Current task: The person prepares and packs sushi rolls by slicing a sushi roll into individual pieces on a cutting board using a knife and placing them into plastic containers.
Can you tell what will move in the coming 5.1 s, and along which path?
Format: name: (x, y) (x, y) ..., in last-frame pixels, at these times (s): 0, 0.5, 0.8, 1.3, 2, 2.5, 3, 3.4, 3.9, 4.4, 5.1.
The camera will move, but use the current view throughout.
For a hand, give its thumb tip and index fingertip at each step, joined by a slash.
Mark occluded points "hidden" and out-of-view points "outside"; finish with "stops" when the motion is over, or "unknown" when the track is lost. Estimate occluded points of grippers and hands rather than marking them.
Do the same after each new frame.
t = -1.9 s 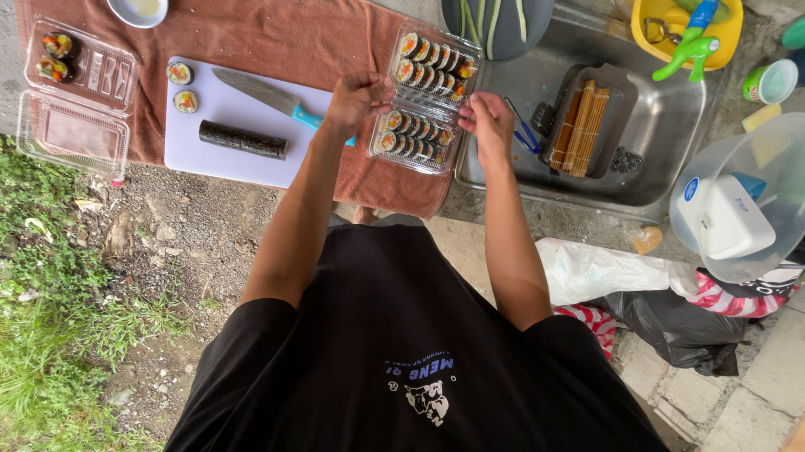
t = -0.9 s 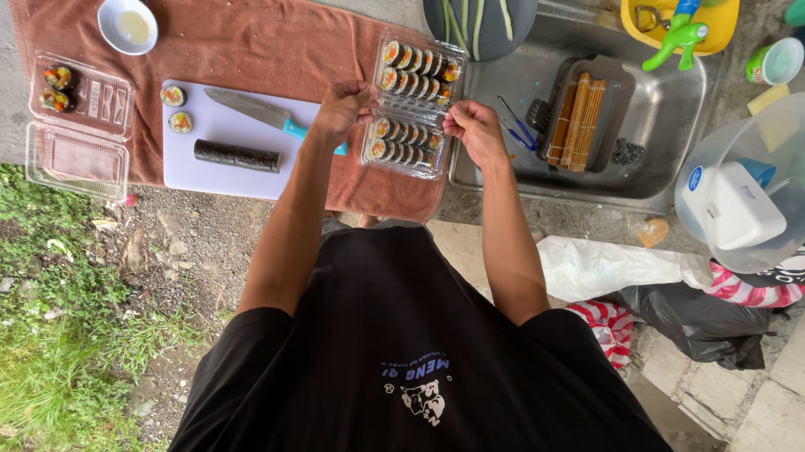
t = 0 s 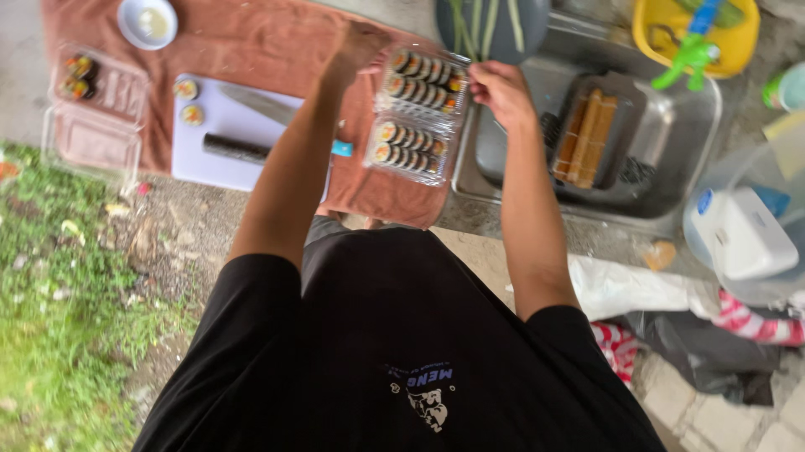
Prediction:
clear plastic box of sliced sushi: (423, 82) (427, 84) (429, 79) (429, 81) (434, 78) (493, 75) (388, 100) (348, 165) (364, 191) (382, 201) (381, 197)
left hand: (394, 35)/(391, 40) (395, 39)/(393, 49) (394, 31)/(395, 42) (387, 39)/(389, 39) (396, 67)/(398, 54) (426, 125)/(438, 99) (300, 133)/(321, 126) (261, 170)/(270, 176) (276, 194)/(290, 204) (285, 201)/(307, 213) (295, 205)/(307, 216)
right hand: (474, 68)/(470, 73) (478, 64)/(475, 71) (480, 61)/(477, 69) (478, 62)/(475, 70) (472, 79)/(475, 79) (534, 7)/(519, 0) (433, 3)/outside (373, 129)/(383, 99) (400, 162)/(408, 132) (417, 148)/(411, 129) (416, 170)/(428, 132)

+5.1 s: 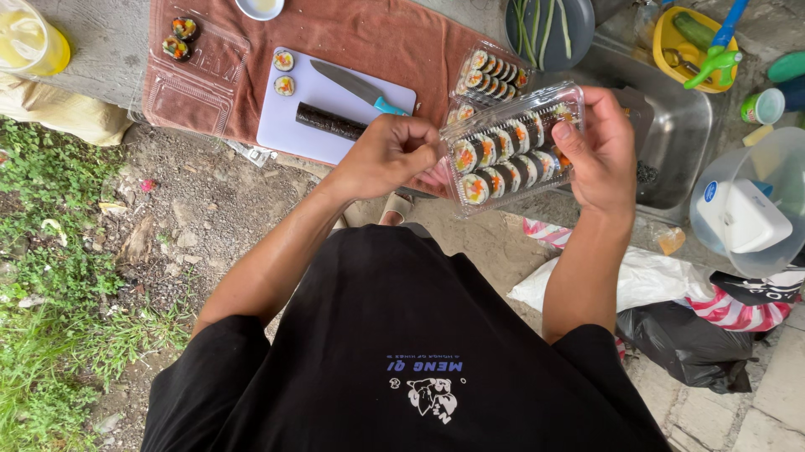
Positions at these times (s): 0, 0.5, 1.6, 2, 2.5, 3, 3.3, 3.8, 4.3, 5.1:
clear plastic box of sliced sushi: (513, 151) (509, 147) (484, 160) (477, 175) (483, 155) (500, 88) (491, 90) (492, 90) stops
left hand: (442, 148)/(443, 163) (447, 150)/(451, 149) (437, 130)/(436, 132) (433, 129)/(440, 138) (454, 102)/(457, 114) (481, 41)/(479, 50) (470, 49)/(469, 51) (472, 52)/(470, 59) (461, 83)/(459, 82) (461, 80)/(461, 71)
right hand: (557, 124)/(567, 97) (559, 118)/(556, 105) (527, 154)/(543, 128) (540, 166)/(532, 152) (547, 135)/(539, 135) (552, 74)/(547, 79) (539, 81)/(532, 86) (540, 87)/(532, 87) (528, 114)/(523, 111) (535, 115)/(530, 110)

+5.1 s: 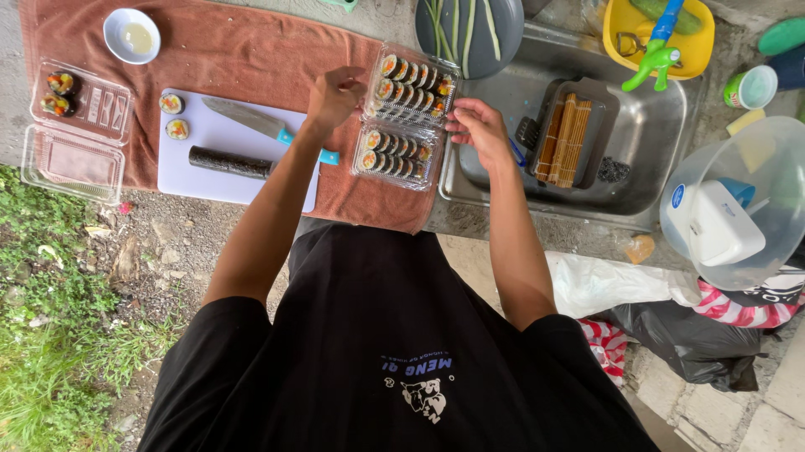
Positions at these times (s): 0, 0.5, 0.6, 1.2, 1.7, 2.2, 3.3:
clear plastic box of sliced sushi: (414, 87) (414, 88) (413, 89) (410, 91) (368, 80) (368, 80) hidden
kitchen knife with blue handle: (267, 126) (267, 126) (267, 126) (267, 126) (267, 126) (202, 131) (238, 208)
uncut seaweed sushi roll: (231, 162) (231, 162) (231, 162) (231, 162) (231, 162) (231, 162) (182, 182)
left hand: (363, 89)/(366, 76) (373, 78)/(370, 72) (372, 78)/(370, 73) (371, 88)/(366, 78) (281, 145)/(287, 134) (53, 200)/(79, 185) (197, 188)/(201, 158)
right hand: (457, 112)/(453, 105) (462, 103)/(459, 101) (464, 102)/(461, 99) (451, 108)/(452, 104) (333, 130)/(331, 118) (227, 151)/(215, 132) (236, 247)/(247, 241)

